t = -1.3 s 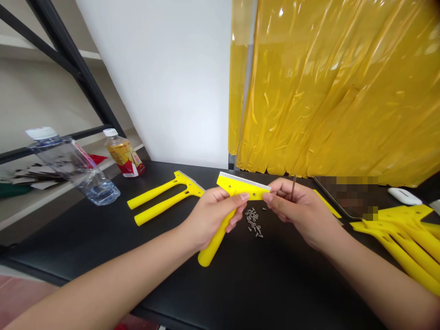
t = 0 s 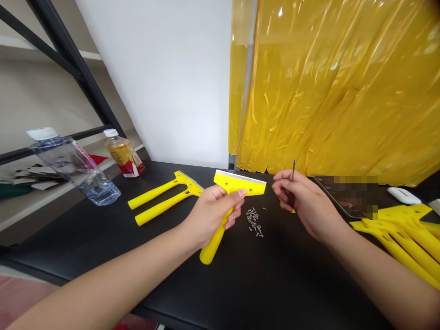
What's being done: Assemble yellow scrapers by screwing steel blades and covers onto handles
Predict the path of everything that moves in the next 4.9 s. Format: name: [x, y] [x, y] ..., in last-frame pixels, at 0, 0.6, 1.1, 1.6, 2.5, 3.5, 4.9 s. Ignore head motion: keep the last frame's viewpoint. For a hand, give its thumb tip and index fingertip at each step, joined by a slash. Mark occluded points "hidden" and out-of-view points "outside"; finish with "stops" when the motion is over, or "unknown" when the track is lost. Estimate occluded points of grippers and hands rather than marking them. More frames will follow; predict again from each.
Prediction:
yellow scraper with steel blade: [228, 208] [228, 206] [227, 206] [227, 207] [227, 207] [231, 221] [230, 218]
small dark-handled screwdriver: [292, 183] [295, 180] [279, 190] [276, 193] [276, 194] [286, 192] [287, 194]
small silver screw: [264, 208] [264, 208] [264, 208] [264, 208] [264, 210] [249, 201] [250, 199]
left hand: [251, 193]/[238, 207] [249, 191]/[237, 207] [249, 190]/[237, 206] [249, 191]/[237, 206] [250, 190]/[237, 207] [252, 205]/[243, 213] [249, 200]/[240, 209]
right hand: [279, 181]/[274, 182] [292, 184]/[287, 173] [276, 186]/[276, 192] [269, 196]/[271, 196] [269, 198]/[271, 198] [283, 193]/[285, 191] [285, 197]/[285, 192]

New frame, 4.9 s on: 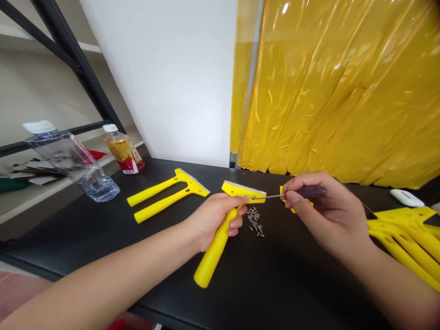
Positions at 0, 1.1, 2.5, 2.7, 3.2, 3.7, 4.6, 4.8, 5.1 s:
small dark-handled screwdriver: [291, 193] [289, 187] stops
right hand: [289, 196]/[289, 191] [290, 183]/[290, 183] [287, 174]/[289, 180] [286, 175]/[288, 181] [286, 176]/[288, 181] [285, 178]/[289, 181] [288, 179]/[289, 183] stops

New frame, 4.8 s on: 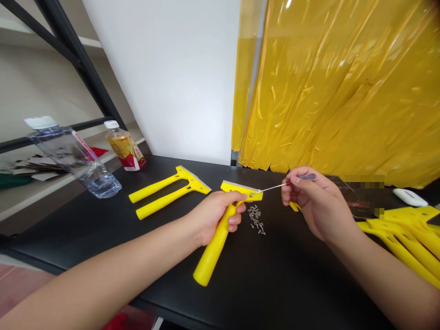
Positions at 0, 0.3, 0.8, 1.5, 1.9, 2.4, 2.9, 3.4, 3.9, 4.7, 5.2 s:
small dark-handled screwdriver: [289, 182] [289, 184] [289, 184] [287, 187] [286, 187] [286, 187] [284, 198] [277, 206] [279, 204] [302, 196] [300, 199]
small silver screw: [251, 194] [251, 194] [251, 194] [252, 196] [251, 198] [266, 223] stops
left hand: [248, 198]/[240, 203] [249, 199]/[241, 203] [249, 198]/[241, 202] [251, 198]/[241, 205] [251, 199]/[241, 205] [250, 199]/[241, 206] [249, 196]/[240, 205] [251, 197]/[241, 206] [252, 199]/[243, 205] [253, 201]/[244, 212] [255, 203]/[245, 216]
right hand: [290, 177]/[291, 181] [291, 178]/[292, 180] [290, 181]/[289, 181] [288, 183]/[287, 183] [288, 183]/[287, 183] [288, 180]/[287, 182] [271, 199]/[281, 210] [265, 207]/[274, 217] [267, 206]/[274, 215] [296, 188]/[296, 195] [291, 197]/[294, 197]

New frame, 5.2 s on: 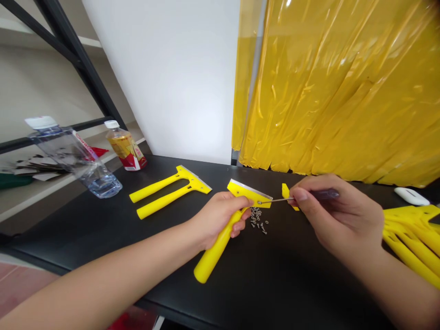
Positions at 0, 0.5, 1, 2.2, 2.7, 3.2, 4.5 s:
yellow scraper with steel blade: [234, 216] [236, 220] [237, 218] [230, 200] [221, 193] [221, 192] [219, 191]
small dark-handled screwdriver: [301, 198] [296, 208] [297, 208] [301, 208] [284, 192] [278, 194] [278, 194]
small silver screw: [259, 203] [260, 207] [262, 203] [255, 185] [243, 175] stops
left hand: [256, 202]/[246, 215] [259, 206]/[248, 220] [256, 199]/[250, 218] [253, 186]/[239, 207] [241, 176]/[231, 198] [239, 175]/[228, 195] [238, 174]/[225, 197]
right hand: [292, 196]/[296, 196] [286, 209]/[290, 210] [285, 206]/[293, 213] [292, 210]/[299, 208] [282, 201]/[294, 208] [280, 201]/[289, 207] [275, 199]/[281, 196]

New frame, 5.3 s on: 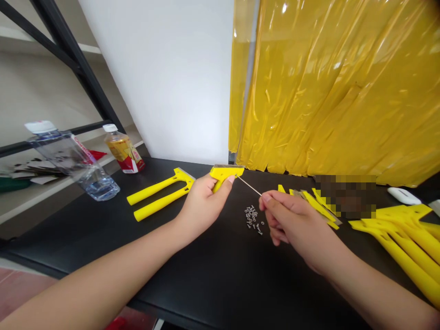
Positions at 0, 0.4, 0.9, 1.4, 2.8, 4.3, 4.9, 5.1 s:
yellow scraper with steel blade: [215, 191] [216, 187] [220, 193] [237, 202] [241, 211] [224, 191] [224, 191] [224, 197]
small dark-handled screwdriver: [263, 196] [268, 198] [263, 220] [284, 184] [272, 186] [281, 193] [283, 189] [288, 185]
small silver screw: [236, 175] [233, 171] [241, 179] [263, 199] [266, 214] [245, 175] [245, 178] [245, 185]
left hand: [235, 178]/[219, 198] [228, 172]/[230, 173] [231, 175]/[230, 179] [247, 186]/[248, 197] [255, 198]/[254, 195] [229, 171]/[230, 176] [232, 175]/[229, 179] [232, 182]/[232, 183]
right hand: [264, 193]/[265, 211] [273, 208]/[272, 209] [265, 223]/[263, 224] [269, 190]/[270, 197] [269, 189]/[263, 199] [268, 194]/[274, 199] [275, 187]/[279, 190] [288, 178]/[290, 184]

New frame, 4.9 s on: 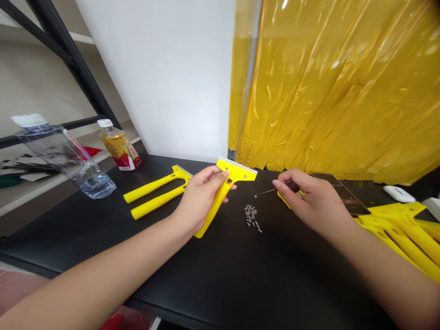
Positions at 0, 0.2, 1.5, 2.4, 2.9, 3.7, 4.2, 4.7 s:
yellow scraper with steel blade: [223, 189] [224, 195] [234, 211] [235, 211] [235, 210] [234, 210] [233, 208] [230, 206]
small dark-handled screwdriver: [283, 187] [289, 183] [283, 182] [283, 182] [283, 183] [283, 184] [280, 190] [271, 193]
small silver screw: [245, 176] [245, 182] [260, 205] [261, 205] [261, 205] [259, 204] [258, 205] [252, 198]
small silver screw: [256, 196] [251, 192] [243, 191] [243, 191] [244, 192] [242, 191] [243, 192] [240, 186]
left hand: [232, 172]/[229, 177] [231, 180]/[231, 181] [244, 194]/[246, 197] [244, 196]/[249, 198] [243, 195]/[248, 197] [243, 194]/[247, 196] [245, 193]/[246, 200] [243, 187]/[243, 196]
right hand: [275, 185]/[279, 188] [289, 175]/[291, 182] [282, 175]/[282, 181] [282, 175]/[283, 181] [282, 177]/[283, 183] [282, 180]/[283, 180] [281, 188]/[282, 188] [268, 198]/[275, 196]

